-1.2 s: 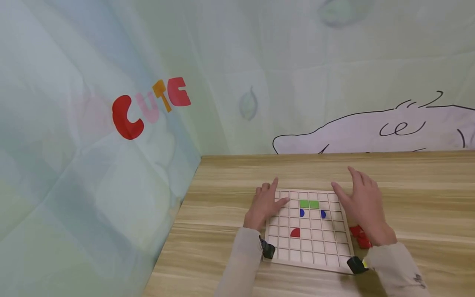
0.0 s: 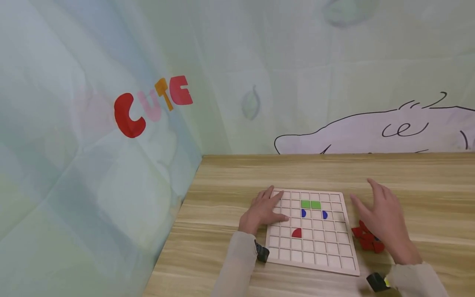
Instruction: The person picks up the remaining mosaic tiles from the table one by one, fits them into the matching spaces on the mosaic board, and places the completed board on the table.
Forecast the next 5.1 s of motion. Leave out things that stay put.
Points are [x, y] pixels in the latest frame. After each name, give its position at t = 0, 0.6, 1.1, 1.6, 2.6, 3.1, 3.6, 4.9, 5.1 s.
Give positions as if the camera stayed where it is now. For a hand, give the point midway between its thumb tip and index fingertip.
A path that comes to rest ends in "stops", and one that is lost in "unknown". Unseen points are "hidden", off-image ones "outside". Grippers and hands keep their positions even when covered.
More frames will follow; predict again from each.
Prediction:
red quarter-circle tile: [364, 225] [364, 225] [364, 225] [364, 225] [364, 225] [364, 224] [364, 223] [344, 220] [341, 221]
right hand: [350, 185] [358, 189] [364, 194] [366, 196] [354, 222] [353, 226] [354, 225] [333, 223] [330, 223]

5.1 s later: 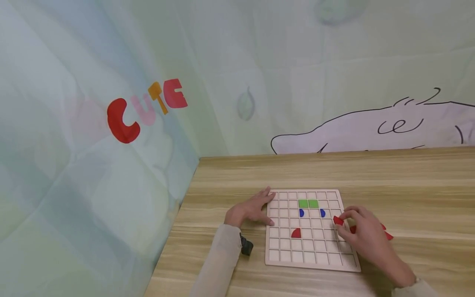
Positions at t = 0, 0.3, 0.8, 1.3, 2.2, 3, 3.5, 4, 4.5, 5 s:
red quarter-circle tile: [338, 220] [334, 220] [325, 224] [312, 228] [299, 241] stops
right hand: [328, 222] [323, 223] [314, 225] [301, 229] [288, 242] [286, 243] [288, 242] [288, 241] [292, 237] [318, 225]

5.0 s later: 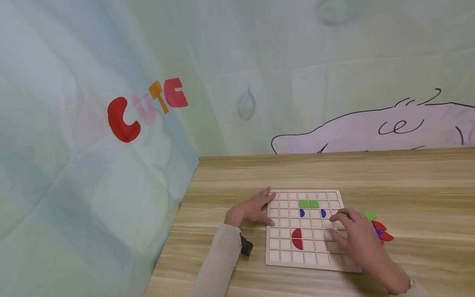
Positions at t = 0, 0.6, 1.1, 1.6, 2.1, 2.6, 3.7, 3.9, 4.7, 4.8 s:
red quarter-circle tile: [356, 230] [356, 230] [355, 230] [355, 229] [354, 228] [348, 226] [324, 232] [322, 234] [310, 240] [309, 241]
right hand: [318, 226] [340, 226] [344, 230] [345, 230] [345, 228] [337, 226] [314, 233] [311, 235] [300, 241] [299, 242]

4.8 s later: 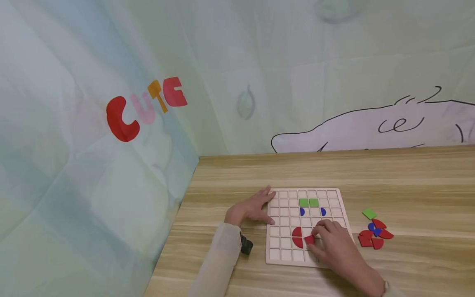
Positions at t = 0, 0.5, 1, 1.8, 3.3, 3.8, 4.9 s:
right hand: [299, 241] [298, 242] [299, 242] [299, 241] [303, 239] [320, 231] [364, 222]

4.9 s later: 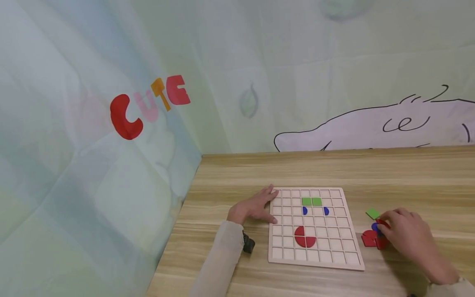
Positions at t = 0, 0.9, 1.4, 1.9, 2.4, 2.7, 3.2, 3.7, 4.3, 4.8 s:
red quarter-circle tile: [381, 222] [381, 220] [381, 220] [381, 220] [376, 217] [368, 216] [353, 215] [342, 217] [326, 222] [313, 229]
right hand: [367, 222] [371, 223] [370, 223] [370, 223] [363, 218] [354, 217] [341, 216] [329, 219] [313, 224] [303, 229]

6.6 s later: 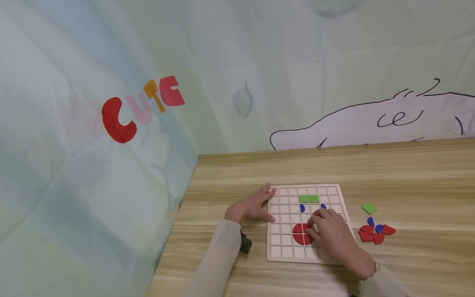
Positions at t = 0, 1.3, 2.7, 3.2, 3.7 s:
blue semicircle tile: [370, 221] hidden [370, 218] [369, 217] [355, 211]
right hand: [297, 227] [341, 218] [360, 222] [360, 220] [347, 212]

